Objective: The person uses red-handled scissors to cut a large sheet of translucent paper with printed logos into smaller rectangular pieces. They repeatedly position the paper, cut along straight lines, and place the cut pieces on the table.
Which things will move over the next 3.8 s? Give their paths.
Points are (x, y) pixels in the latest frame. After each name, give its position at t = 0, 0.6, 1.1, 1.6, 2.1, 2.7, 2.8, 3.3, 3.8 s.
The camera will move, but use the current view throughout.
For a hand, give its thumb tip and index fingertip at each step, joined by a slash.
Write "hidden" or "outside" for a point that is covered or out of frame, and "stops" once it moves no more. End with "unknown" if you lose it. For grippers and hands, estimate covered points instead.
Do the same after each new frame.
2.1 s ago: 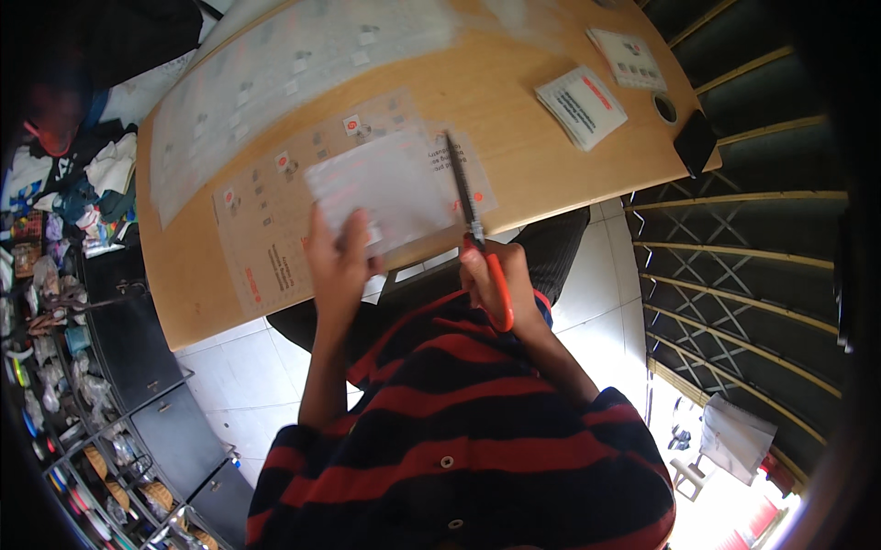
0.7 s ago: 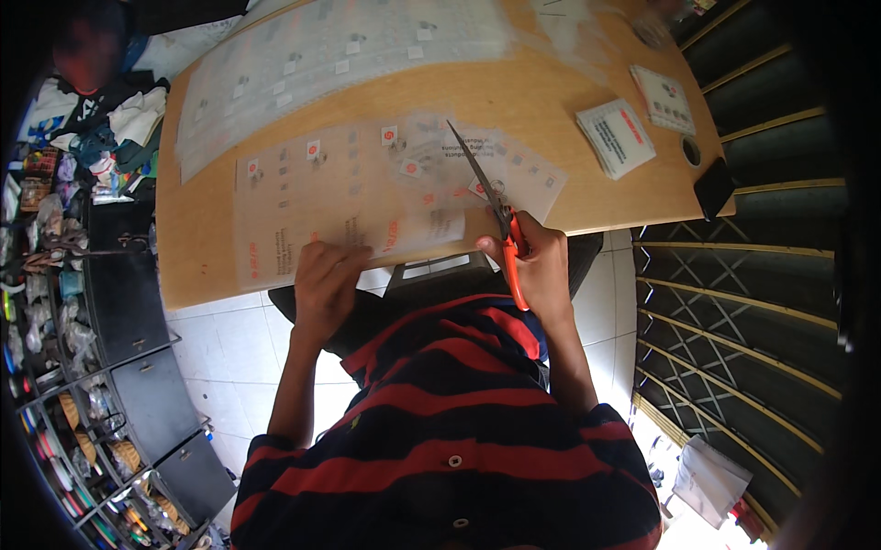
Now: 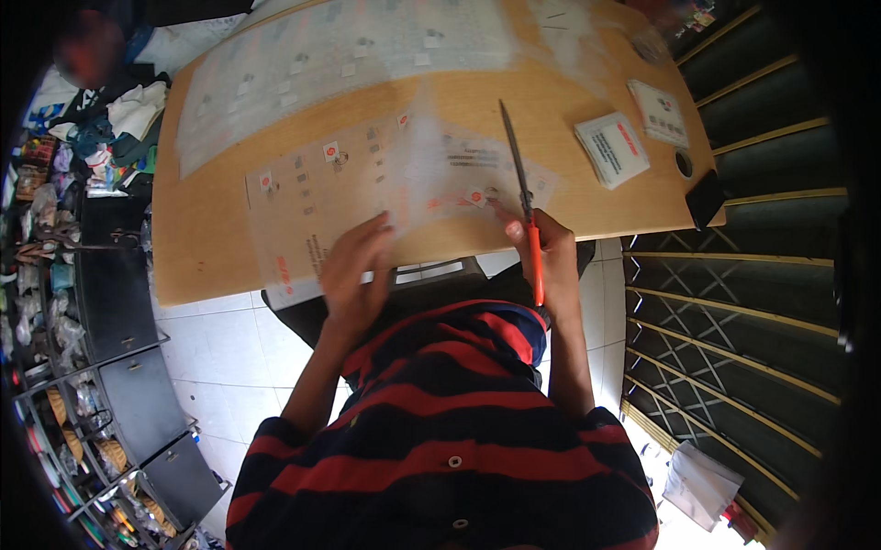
red-handled scissors: (529, 214) (509, 336) (500, 327) (494, 314) (497, 315) (495, 308) (493, 307) (485, 302) (476, 294)
large translucent printed sheet: (351, 206) (386, 211) (383, 216) (388, 215) (387, 215) (386, 220) (387, 223) (388, 232) (384, 241)
left hand: (382, 246)/(383, 234) (443, 269)/(446, 254) (435, 273)/(442, 263) (439, 278)/(446, 266) (440, 276)/(447, 264) (440, 290)/(446, 274) (440, 294)/(446, 277) (440, 305)/(444, 290) (437, 316)/(441, 297)
right hand: (502, 226)/(516, 232) (513, 361)/(505, 365) (493, 348)/(500, 354) (490, 319)/(493, 353) (489, 318)/(496, 352) (485, 322)/(496, 343) (483, 324)/(496, 345) (476, 318)/(485, 345) (472, 304)/(474, 330)

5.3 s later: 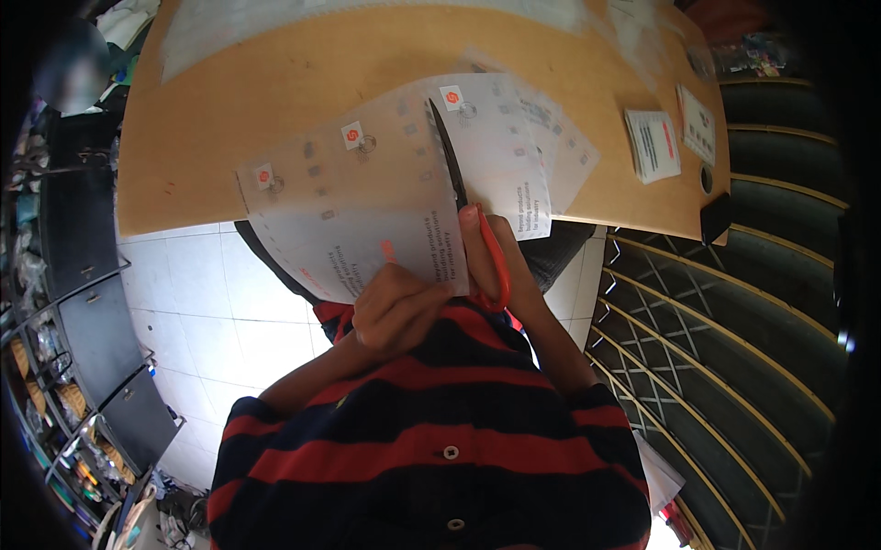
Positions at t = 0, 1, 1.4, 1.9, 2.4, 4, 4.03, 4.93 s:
red-handled scissors: (464, 203) (433, 146) (485, 124) (564, 217) (551, 234) (491, 263) stops
large translucent printed sheet: (385, 199) (331, 196) (306, 171) (284, 140) stops
translucent printed strip: hidden (489, 121) (489, 121) (477, 164) (460, 190) (472, 163) (472, 164) (474, 174)
left hand: (438, 292)/(440, 289) (420, 286)/(419, 292) (364, 208)/(356, 183) (441, 245)/(434, 250) (407, 270)/(401, 263) (463, 142)/(461, 141) (463, 142)/(461, 141) (473, 148)/(464, 149)
right hand: (470, 201)/(459, 255) (448, 124)/(442, 199) (502, 116)/(482, 188) (593, 239)/(542, 272) (518, 253)/(516, 265) (483, 284)/(483, 286) (483, 285)/(483, 287) (487, 269)/(485, 292)

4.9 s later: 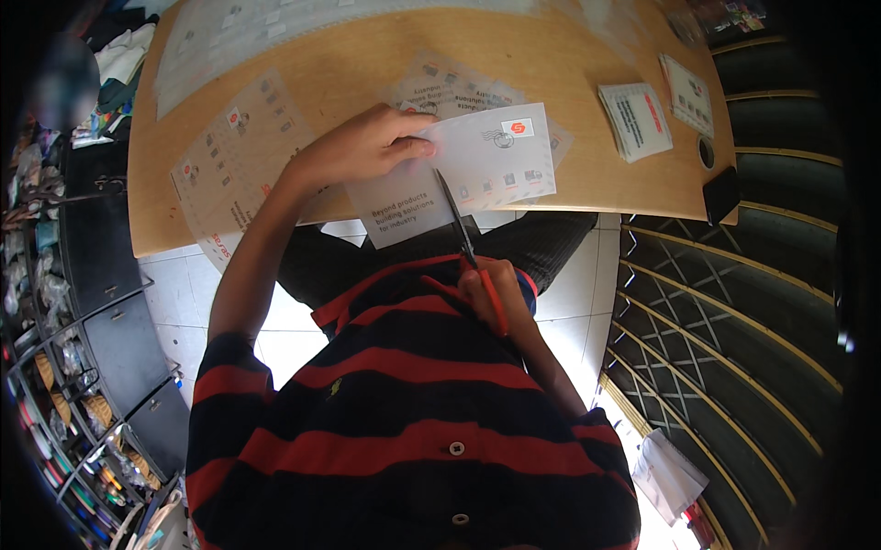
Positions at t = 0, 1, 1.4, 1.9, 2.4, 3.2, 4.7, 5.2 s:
red-handled scissors: (471, 256) (468, 245) (468, 243) (471, 230) (517, 222) (462, 263) (486, 285) (482, 275)
large translucent printed sheet: (240, 168) (240, 168) (240, 168) (240, 168) (240, 168) (223, 162) (415, 131) (413, 134)
translucent printed strip: (440, 173) (439, 180) (437, 188) (436, 184) (441, 135) (491, 142) hidden hidden
left hand: (433, 148)/(428, 150) (425, 150)/(438, 139) (409, 163)/(446, 113) (412, 160)/(447, 99) (432, 103)/(434, 70) (253, 213)/(248, 203) (410, 215)/(423, 199) (415, 225)/(428, 206)
right hand: (468, 268)/(471, 291) (463, 256)/(470, 281) (454, 257)/(464, 272) (458, 237)/(468, 270) (506, 236)/(493, 269) (452, 307)/(456, 286) (489, 303)/(481, 319) (480, 281)/(477, 313)

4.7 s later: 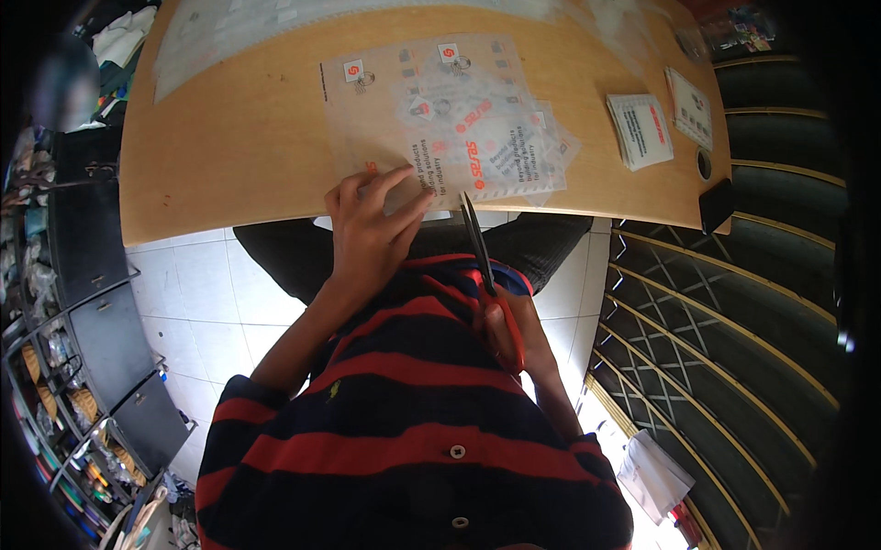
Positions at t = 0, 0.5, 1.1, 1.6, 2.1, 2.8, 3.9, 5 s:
red-handled scissors: (489, 285) (485, 275) (485, 268) (487, 266) (481, 261) (482, 252) (478, 232) (471, 202)
large translucent printed sheet: (434, 126) (432, 130) (424, 138) (434, 145) (426, 150) (431, 164) (428, 179) (408, 217)
left hand: (416, 211)/(430, 196) (419, 222)/(436, 203) (417, 235)/(438, 217) (420, 235)/(436, 226) (425, 244)/(436, 235) (428, 260)/(438, 250) (432, 279)/(441, 269) (428, 305)/(443, 292)
right hand: (494, 302)/(481, 318) (484, 280)/(478, 312) (478, 275)/(480, 306) (488, 268)/(490, 310) (484, 261)/(479, 309) (473, 259)/(481, 294) (472, 233)/(472, 277) (474, 201)/(468, 254)

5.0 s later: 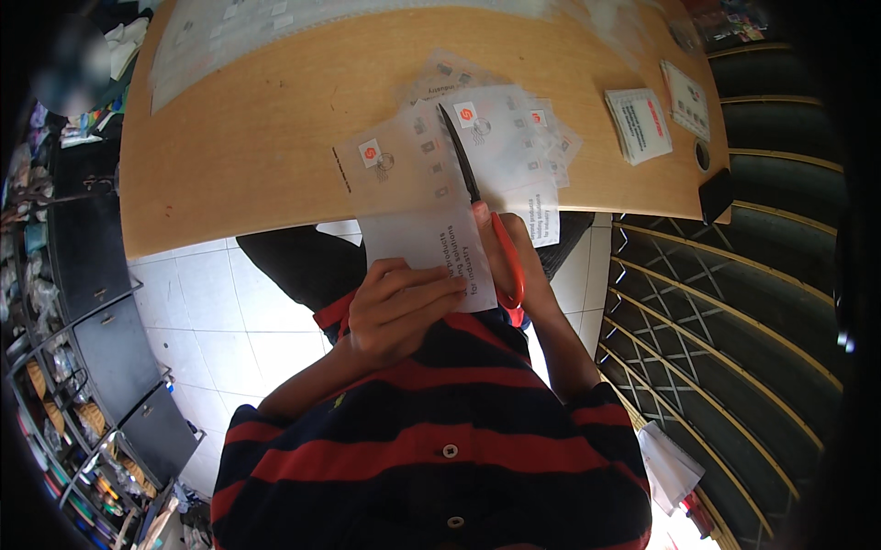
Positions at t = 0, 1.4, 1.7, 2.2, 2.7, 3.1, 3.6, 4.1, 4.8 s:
red-handled scissors: (476, 202) (475, 160) (560, 202) (573, 239) (506, 259) (485, 274) (477, 262) (474, 254) (468, 243)
large translucent printed sheet: (417, 220) (319, 150) (266, 152) (252, 150) stops
translucent printed strip: (509, 162) (509, 162) (509, 162) (493, 194) (421, 162) (422, 137) (448, 132) (442, 136) (442, 137)
left hand: (438, 307)/(453, 293) (358, 230)/(363, 215) (334, 211)/(331, 197) (452, 249)/(446, 243) (339, 180)/(347, 162) (390, 111)/(382, 113) (391, 103)/(388, 112) (393, 107)/(391, 114) (402, 110)/(396, 115)
right hand: (479, 201)/(474, 254) (483, 151)/(475, 220) (586, 213)/(544, 261) (579, 267)/(546, 276) (490, 284)/(493, 290) (484, 302)/(485, 299) (468, 291)/(471, 281) (469, 272)/(474, 279) (455, 267)/(462, 269)

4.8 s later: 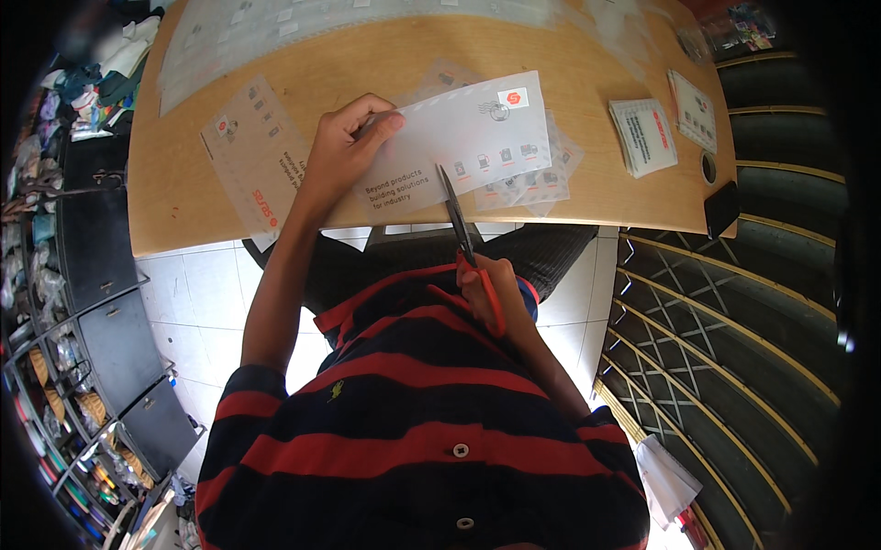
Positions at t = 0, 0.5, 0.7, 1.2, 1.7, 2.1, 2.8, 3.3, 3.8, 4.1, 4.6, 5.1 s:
red-handled scissors: (468, 253) (462, 243) (461, 237) (457, 227) (456, 225) (453, 225) (448, 223) (444, 224) (521, 248) (494, 266) (454, 269) (496, 307)
large translucent printed sheet: (255, 155) (255, 155) (255, 155) (255, 155) (255, 155) (255, 155) (255, 155) (255, 155) (255, 155) (255, 155) (287, 155) (436, 130)
translucent printed strip: (440, 148) (441, 153) (437, 150) (437, 161) (429, 165) (426, 164) (406, 182) (394, 183) (453, 151) (455, 152) (455, 152) hidden
left hand: (402, 120)/(398, 125) (403, 124)/(400, 129) (401, 122)/(397, 126) (407, 132)/(402, 135) (410, 136)/(403, 138) (411, 136)/(403, 139) (412, 145)/(406, 146) (401, 136)/(397, 139) (452, 115)/(438, 85) (345, 202)/(320, 152) (341, 183)/(341, 148) (482, 187)/(489, 169)
right hand: (454, 277)/(461, 278) (459, 258)/(465, 273) (447, 257)/(459, 267) (446, 247)/(455, 262) (441, 243)/(452, 258) (440, 244)/(450, 259) (442, 229)/(443, 268) (435, 233)/(443, 261) (512, 263)/(501, 280) (486, 283)/(483, 291) (452, 305)/(455, 301) (490, 344)/(490, 325)

